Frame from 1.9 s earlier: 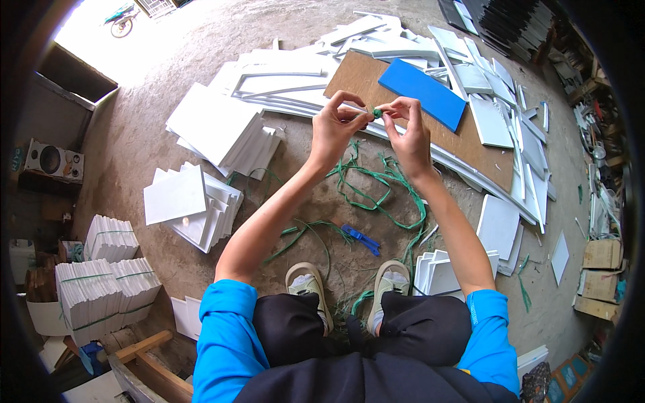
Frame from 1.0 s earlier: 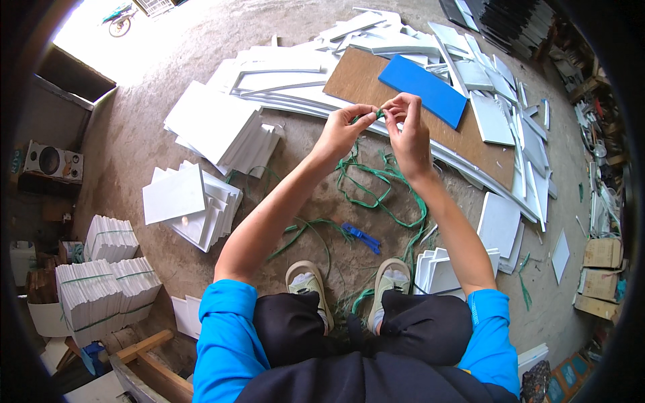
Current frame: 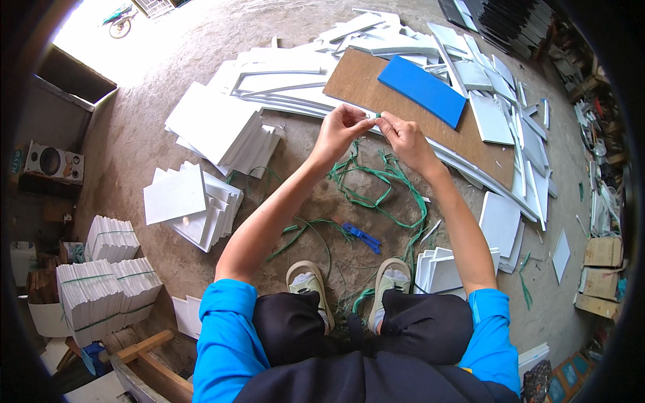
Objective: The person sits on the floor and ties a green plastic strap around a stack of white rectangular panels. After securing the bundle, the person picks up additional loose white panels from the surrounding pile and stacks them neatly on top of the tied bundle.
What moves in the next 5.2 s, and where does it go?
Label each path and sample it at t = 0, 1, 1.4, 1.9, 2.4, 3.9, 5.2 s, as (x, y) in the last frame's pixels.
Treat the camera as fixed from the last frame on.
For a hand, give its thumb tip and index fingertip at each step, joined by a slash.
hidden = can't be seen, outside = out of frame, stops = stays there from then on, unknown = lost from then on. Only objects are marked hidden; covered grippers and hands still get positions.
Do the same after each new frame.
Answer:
green plastic strap: (375, 118) (355, 133) (353, 144) (359, 152) (358, 162) (371, 149) (389, 146)
left hand: (372, 122)/(371, 120) (358, 116)/(347, 131) (347, 127)/(336, 136) (362, 137)/(347, 144) (357, 144)/(348, 147) (336, 162)/(332, 158) (254, 153)/(253, 160)
right hand: (381, 121)/(385, 127) (364, 136)/(364, 134) (357, 153)/(365, 161) (364, 159)/(367, 158) (369, 168)/(376, 172) (426, 157)/(443, 143) (516, 154)/(514, 155)

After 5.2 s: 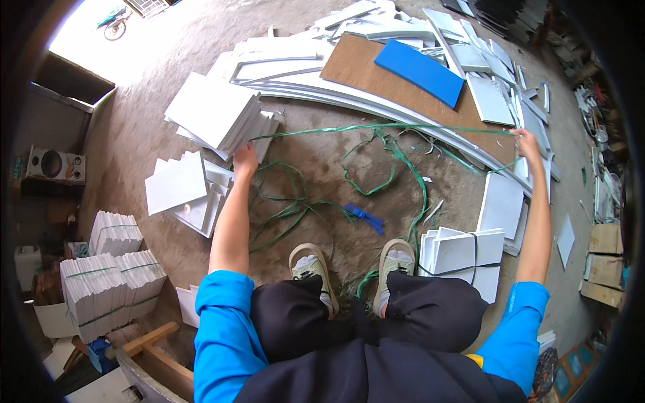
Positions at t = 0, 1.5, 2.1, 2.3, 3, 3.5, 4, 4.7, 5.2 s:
green plastic strap: (383, 126) (342, 165) (336, 159) (336, 159) (335, 185) (310, 198) stops
blue utility knife: (363, 217) (363, 217) (349, 210) (353, 214) (369, 227) stops
bunch of white panels: (210, 108) (210, 108) (210, 108) (210, 108) (210, 108) (210, 108) (201, 111) (265, 84) (322, 112)
left hand: (249, 140)/(249, 148) (287, 195)/(285, 187) (293, 187)/(294, 182) (290, 189)/(289, 183) (278, 185)/(274, 180) (198, 149)/(193, 148) (221, 133)/(206, 147) (274, 134)/(249, 118) (307, 142)/(289, 122)
right hand: (512, 131)/(510, 132) (407, 181)/(410, 176) (358, 217)/(352, 197) (363, 222)/(354, 205) (383, 166)/(381, 149) (250, 87)/(257, 74) (244, 99)/(244, 79) (294, 90)/(299, 73) (340, 128)/(338, 114)

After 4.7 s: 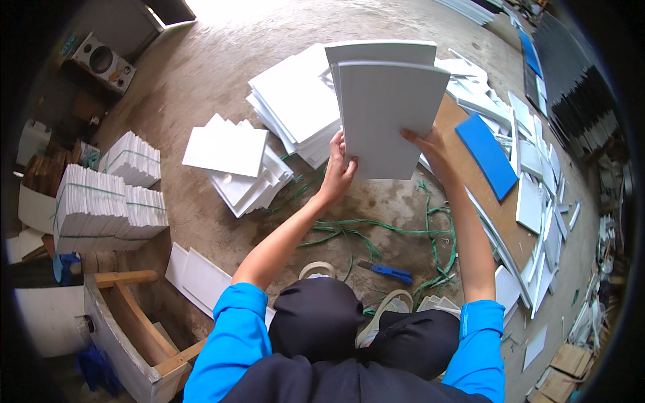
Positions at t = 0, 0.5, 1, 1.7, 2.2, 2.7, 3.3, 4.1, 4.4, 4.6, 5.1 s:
bunch of white panels: (388, 116) (414, 164) (416, 166) (383, 202) (383, 202) (383, 202) hidden hidden hidden hidden hidden
bunch of white panels: (297, 93) (297, 93) (297, 93) (297, 93) (324, 110) (401, 217) (391, 222) (391, 222) (391, 222) (391, 222) hidden
bunch of white panels: hidden hidden hidden hidden (270, 92) (270, 92) (297, 100) (321, 120) (389, 142) (413, 183) (404, 213)
left hand: (359, 157)/(344, 130) (378, 176)/(372, 150) (387, 168)/(377, 148) (313, 148)/(308, 139) (322, 145)/(310, 134) (373, 253)/(370, 214) (287, 130)/(272, 128) (315, 146)/(310, 142) (367, 187)/(361, 165) (378, 201)/(376, 182) (385, 224)/(369, 206)
right hand: (401, 132)/(408, 116) (412, 180)/(416, 166) (427, 165)/(443, 147) (397, 135)/(413, 119) (367, 126)/(376, 109) (418, 231)/(431, 213) (352, 117)/(363, 105) (364, 135)/(375, 118) (408, 173)/(419, 149) (417, 206)/(430, 184) (415, 218)/(431, 204)

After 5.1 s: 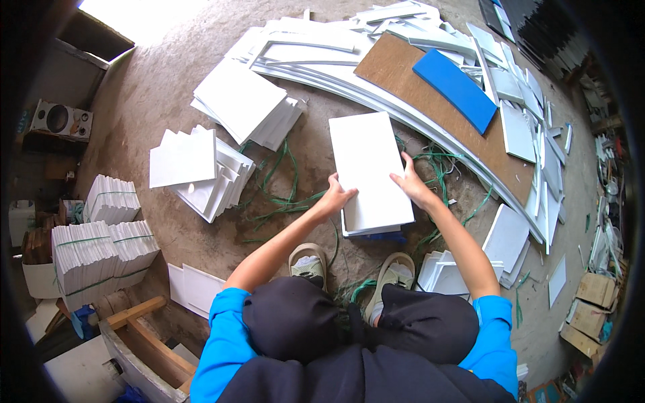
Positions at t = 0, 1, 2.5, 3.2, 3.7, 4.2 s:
bunch of white panels: (371, 171) (359, 176) hidden hidden hidden hidden
bunch of white panels: (240, 99) (254, 102) (376, 190) stops
bunch of white panels: hidden (205, 98) (246, 92) (260, 101) (374, 115) (382, 155)
left hand: (356, 187)/(337, 173) (258, 139)/(256, 135) (248, 129)/(233, 134) (269, 128)/(258, 130) (344, 162)/(330, 140) (360, 166)/(340, 148)
right hand: (388, 172)/(403, 153) (287, 91)/(304, 79) (298, 85)/(309, 67) (291, 101)/(305, 77) (394, 144)/(404, 118) (404, 152)/(418, 137)

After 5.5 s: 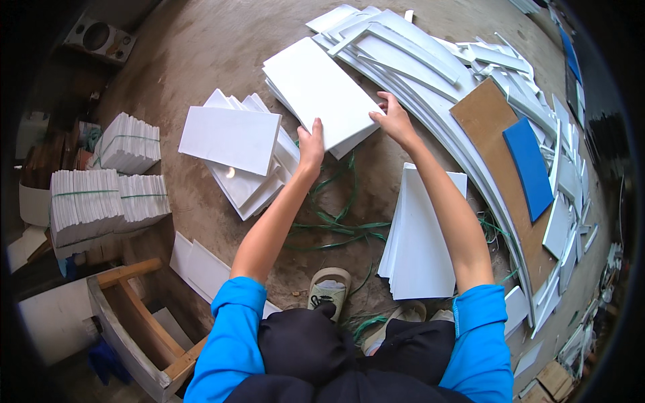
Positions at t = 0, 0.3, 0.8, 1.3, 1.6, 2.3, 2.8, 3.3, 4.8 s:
bunch of white panels: (322, 93) (434, 121) (485, 213) (433, 234) (437, 237) (432, 236) (432, 236) (432, 236) hidden
notched white panel: hidden (321, 84) (321, 84) (321, 84) (321, 84) (325, 81) (322, 80) (360, 83) (408, 46)
bunch of white panels: hidden hidden hidden hidden hidden hidden hidden (297, 95) (431, 226)
left hand: (319, 119)/(312, 126) (395, 165)/(385, 139) (430, 231)/(427, 206) (407, 246)/(388, 239) (332, 129)/(309, 125) (332, 115)/(309, 127) (334, 111)/(305, 119) (368, 146)/(356, 126) (416, 214)/(401, 195)
right hand: (371, 109)/(384, 92) (455, 135)/(462, 119) (475, 238)/(493, 220) (447, 240)/(469, 223) (454, 198)/(473, 179) (390, 142)/(395, 128) (375, 120)/(384, 106) (411, 91)/(422, 84) (459, 240)/(476, 220)

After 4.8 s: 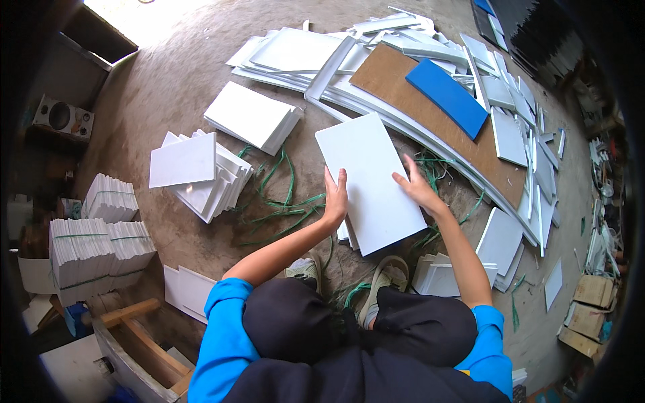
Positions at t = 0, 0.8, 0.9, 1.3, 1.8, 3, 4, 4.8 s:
bunch of white panels: (370, 181) (379, 195) (379, 195) (379, 195) (379, 195) hidden hidden hidden
bunch of white panels: (248, 114) (253, 110) (245, 110) (273, 81) (392, 112) (362, 162) (371, 175) hidden
bunch of white panels: hidden hidden hidden (243, 115) (243, 115) (258, 115) (299, 76) (370, 168)
left hand: (341, 169)/(331, 164) (267, 135)/(258, 149) (254, 135)/(252, 147) (292, 132)/(290, 127) (362, 142)/(343, 108) (282, 137)/(257, 159) (298, 128)/(292, 127) (343, 153)/(327, 142)
right hand: (394, 177)/(406, 157) (337, 129)/(339, 106) (311, 123)/(312, 103) (325, 72)/(334, 69) (418, 141)/(430, 124) (392, 153)/(401, 132) (388, 99)/(388, 89) (397, 155)/(405, 143)

